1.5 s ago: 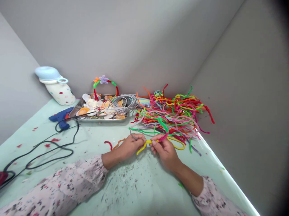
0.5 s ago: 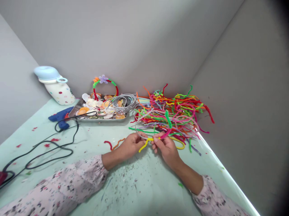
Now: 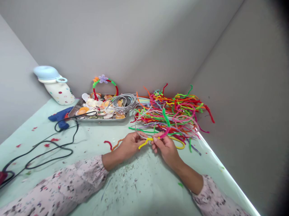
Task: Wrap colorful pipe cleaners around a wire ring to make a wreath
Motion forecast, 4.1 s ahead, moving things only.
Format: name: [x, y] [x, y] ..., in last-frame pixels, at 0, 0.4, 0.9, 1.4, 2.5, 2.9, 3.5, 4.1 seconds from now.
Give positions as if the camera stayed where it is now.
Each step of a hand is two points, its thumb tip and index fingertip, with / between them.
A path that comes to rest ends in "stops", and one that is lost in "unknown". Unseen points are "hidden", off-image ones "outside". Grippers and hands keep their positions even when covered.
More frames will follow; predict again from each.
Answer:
yellow pipe cleaner: [146, 143] [147, 143] [148, 142] [148, 139] [146, 136] stops
left hand: [152, 141]/[149, 140] [151, 141]/[147, 140] [152, 142]/[148, 142] [151, 142]/[148, 142] [149, 141]/[146, 142] [148, 138]/[144, 144] [145, 140]/[142, 144] [145, 138]/[141, 144]
right hand: [154, 138]/[153, 138] [154, 138]/[152, 139] [154, 138]/[153, 140] [154, 139]/[152, 140] [153, 142]/[151, 143] [153, 141]/[151, 142] [152, 145]/[150, 147] [152, 144]/[150, 146]

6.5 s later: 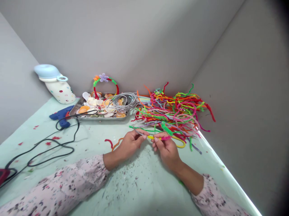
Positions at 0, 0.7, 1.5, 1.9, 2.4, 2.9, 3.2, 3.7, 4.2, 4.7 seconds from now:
left hand: [148, 136]/[148, 136] [148, 136]/[149, 137] [148, 136]/[149, 139] [148, 136]/[148, 140] [148, 138]/[145, 142] stops

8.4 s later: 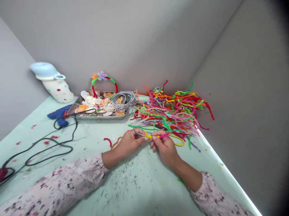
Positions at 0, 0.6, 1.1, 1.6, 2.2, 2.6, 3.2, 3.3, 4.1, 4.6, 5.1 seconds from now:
wire ring partly wrapped in green and pink: [154, 137] [153, 139] [152, 140] [153, 138] [152, 140] [152, 140] [152, 139] [152, 140] [151, 144] [153, 139] [154, 139]
left hand: [149, 138]/[147, 138] [147, 137]/[144, 140] [147, 137]/[143, 140] [145, 139]/[144, 141] [144, 139]/[143, 140] [145, 140]/[144, 141] [149, 137]/[145, 142] [150, 137]/[144, 144] [147, 136]/[141, 144] [148, 137]/[144, 134] [147, 137]/[148, 135]
right hand: [153, 136]/[152, 137] [153, 139]/[150, 140] [152, 141]/[150, 142] [153, 138]/[151, 139] [152, 141]/[151, 141] [150, 141]/[149, 143] [151, 139]/[153, 145] [151, 139]/[152, 145] [150, 145]/[149, 147] [151, 137]/[153, 143] [152, 137]/[152, 143]

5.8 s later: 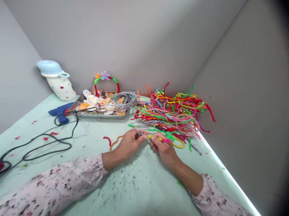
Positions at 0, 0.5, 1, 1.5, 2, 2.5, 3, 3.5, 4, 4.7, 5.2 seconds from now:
left hand: [147, 136]/[148, 135] [148, 136]/[147, 138] [149, 135]/[145, 141] [148, 135]/[144, 142] [147, 135]/[145, 141] [147, 140]/[146, 141] [147, 137]/[146, 143] [148, 138]/[148, 140] [147, 140]/[146, 142] stops

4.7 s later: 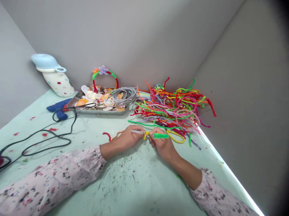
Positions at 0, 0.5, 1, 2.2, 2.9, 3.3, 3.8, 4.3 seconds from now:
left hand: [145, 134]/[146, 138] [146, 135]/[146, 137] [146, 134]/[147, 132] [148, 135]/[147, 135] [148, 134]/[147, 134] [146, 133]/[145, 135] [146, 131]/[145, 135] [144, 133]/[141, 137]

